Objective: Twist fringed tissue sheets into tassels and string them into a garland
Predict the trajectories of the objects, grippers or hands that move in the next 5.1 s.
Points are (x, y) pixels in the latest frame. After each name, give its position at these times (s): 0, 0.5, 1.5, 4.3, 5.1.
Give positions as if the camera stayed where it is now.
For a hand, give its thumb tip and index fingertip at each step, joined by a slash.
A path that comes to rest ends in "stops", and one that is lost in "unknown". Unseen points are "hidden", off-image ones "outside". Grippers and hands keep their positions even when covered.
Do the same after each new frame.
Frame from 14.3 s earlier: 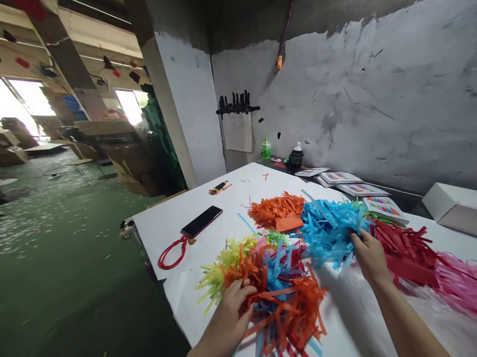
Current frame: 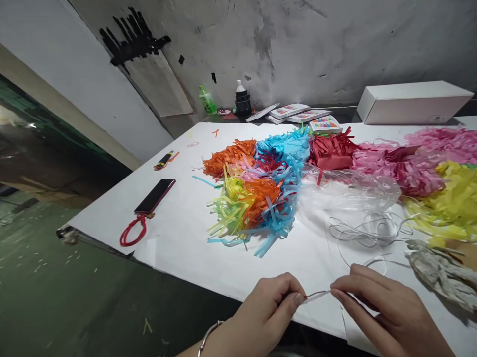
threading needle tool: (311, 295) (313, 296) (317, 287) hidden hidden
white string: (365, 232) (364, 231) (366, 233) hidden (335, 232)
yellow tissue tassel: (235, 195) (235, 195) (235, 195) (235, 194) (240, 213)
left hand: (302, 296)/(302, 312) (302, 298)/(305, 312) (313, 285)/(312, 298) (230, 195)/(226, 193) (244, 217)/(249, 219)
right hand: (338, 295)/(334, 298) (340, 297)/(339, 307) (324, 289)/(315, 280) unknown

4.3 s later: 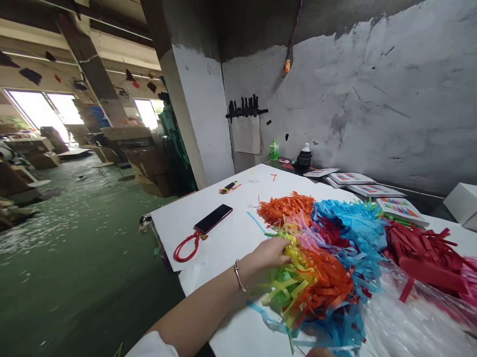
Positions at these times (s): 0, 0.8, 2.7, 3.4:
yellow tissue tassel: (294, 254) (324, 301) outside outside
left hand: (291, 255)/(288, 250) (331, 312)/(326, 311) outside outside

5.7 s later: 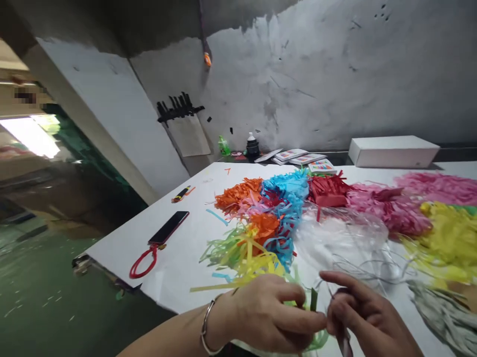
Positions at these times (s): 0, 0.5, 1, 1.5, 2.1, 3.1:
threading needle tool: (335, 305) (342, 296) (336, 302) (334, 296) (364, 304) (334, 301)
white string: (365, 270) (378, 267) (373, 263) stops
yellow tissue tassel: (257, 266) (267, 307) (292, 346) (270, 317) (274, 316) (305, 340)
green tissue tassel: (312, 322) (327, 338) (325, 340) (331, 340) (334, 353) (332, 352)
left hand: (313, 336)/(303, 348) (328, 327)/(334, 309) (327, 302)/(330, 302) (327, 312)/(336, 310) (326, 332)/(343, 314) (324, 297)/(319, 302)
right hand: (332, 304)/(315, 287) (340, 297)/(331, 300) (340, 312)/(336, 323) (339, 303)/(338, 311) (370, 292)/(366, 298) (336, 309)/(332, 322)

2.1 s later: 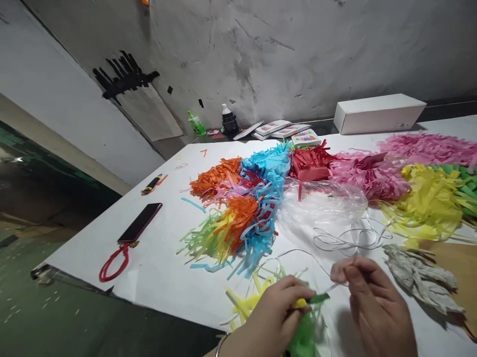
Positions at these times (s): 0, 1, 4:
threading needle tool: (337, 285) (307, 286) (288, 261)
yellow tissue tassel: (252, 300) (281, 319) (330, 243)
green tissue tassel: (307, 331) (304, 334) (357, 250)
orange tissue tassel: (241, 213) (241, 213) (227, 232)
left hand: (301, 311)/(317, 292) (297, 284)/(294, 283) (231, 204)/(234, 201)
right hand: (344, 272)/(340, 277) (307, 296)/(304, 306) (287, 267)/(282, 262)

